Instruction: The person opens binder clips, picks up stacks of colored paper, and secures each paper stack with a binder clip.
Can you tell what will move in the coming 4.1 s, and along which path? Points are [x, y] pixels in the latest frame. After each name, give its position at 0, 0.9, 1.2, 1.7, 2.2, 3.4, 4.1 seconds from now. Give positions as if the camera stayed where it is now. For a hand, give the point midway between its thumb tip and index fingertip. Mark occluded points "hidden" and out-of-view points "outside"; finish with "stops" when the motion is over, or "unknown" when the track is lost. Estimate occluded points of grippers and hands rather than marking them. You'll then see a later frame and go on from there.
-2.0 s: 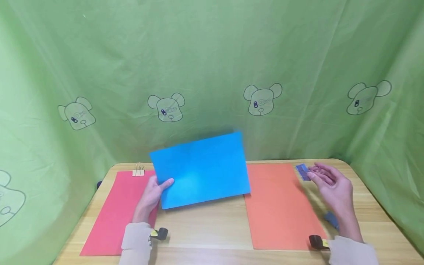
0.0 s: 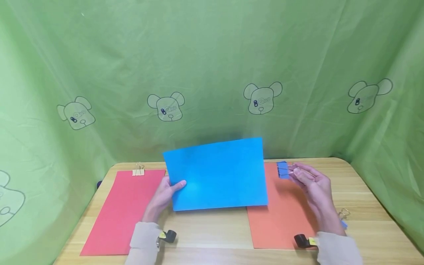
blue paper stack: [218, 176] [222, 176] [222, 176] [223, 177] [225, 177] stops
blue binder clip: [284, 170] [276, 169] [275, 170] [274, 170] [273, 170] stops
left hand: [196, 177] [200, 178] [200, 178] [202, 178] [203, 178] [206, 179] [206, 180]
right hand: [304, 167] [296, 166] [294, 166] [293, 166] stops

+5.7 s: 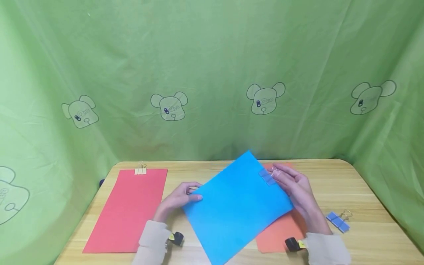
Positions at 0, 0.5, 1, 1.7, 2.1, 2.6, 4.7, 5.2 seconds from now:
blue paper stack: [235, 205] [231, 217] [227, 225] [220, 215] [208, 207] [202, 204] stops
blue binder clip: [268, 177] [257, 182] [250, 188] [234, 174] [214, 162] [206, 162] [203, 166] [203, 166]
left hand: [214, 193] [225, 196] [223, 193] [211, 183] [197, 179] [192, 181] [202, 182] [237, 174]
right hand: [284, 168] [272, 172] [263, 177] [280, 178] [299, 177] [326, 182] unknown

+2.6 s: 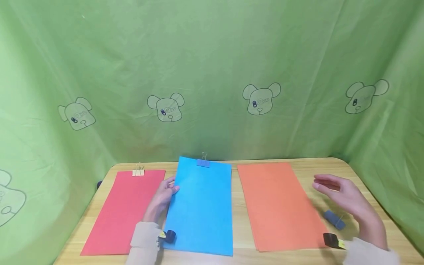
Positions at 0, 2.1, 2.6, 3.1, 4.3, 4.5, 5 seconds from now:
left hand: [190, 181] [199, 182] [234, 174] [257, 169] [263, 176] [263, 174] [260, 176]

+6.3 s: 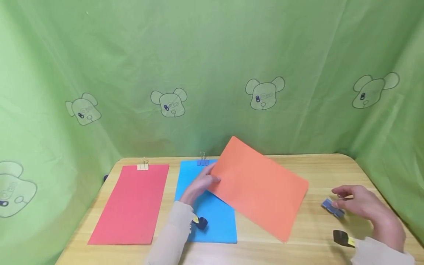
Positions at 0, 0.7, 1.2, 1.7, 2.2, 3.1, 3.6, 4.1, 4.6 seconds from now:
orange paper stack: [258, 188] [241, 194] [238, 199] [239, 201] [241, 203] [239, 198] [231, 168] stops
left hand: [231, 169] [215, 175] [215, 181] [217, 181] [221, 180] [220, 177] [206, 159] [207, 162] [210, 167]
right hand: [341, 194] [337, 193] [335, 194] [334, 192] stops

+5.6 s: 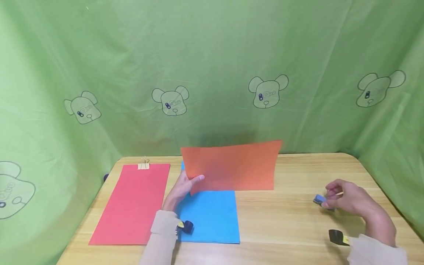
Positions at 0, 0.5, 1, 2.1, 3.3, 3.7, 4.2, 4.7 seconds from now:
blue binder clip: [323, 202] [321, 191] [323, 182] [323, 164] [321, 162] [321, 163] [319, 161] [314, 160]
right hand: [333, 194] [332, 188] [331, 178] [339, 166] [339, 163] [338, 160] [335, 160] [332, 158]

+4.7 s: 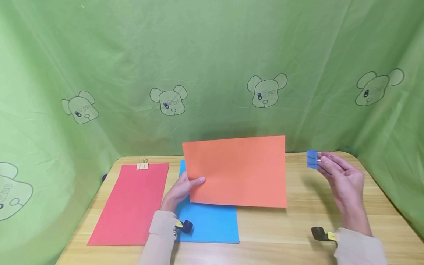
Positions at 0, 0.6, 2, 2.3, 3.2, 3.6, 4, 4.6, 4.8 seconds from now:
blue binder clip: [313, 160] [305, 160] [290, 163] stops
right hand: [331, 157] [323, 157] [308, 159] [307, 159] stops

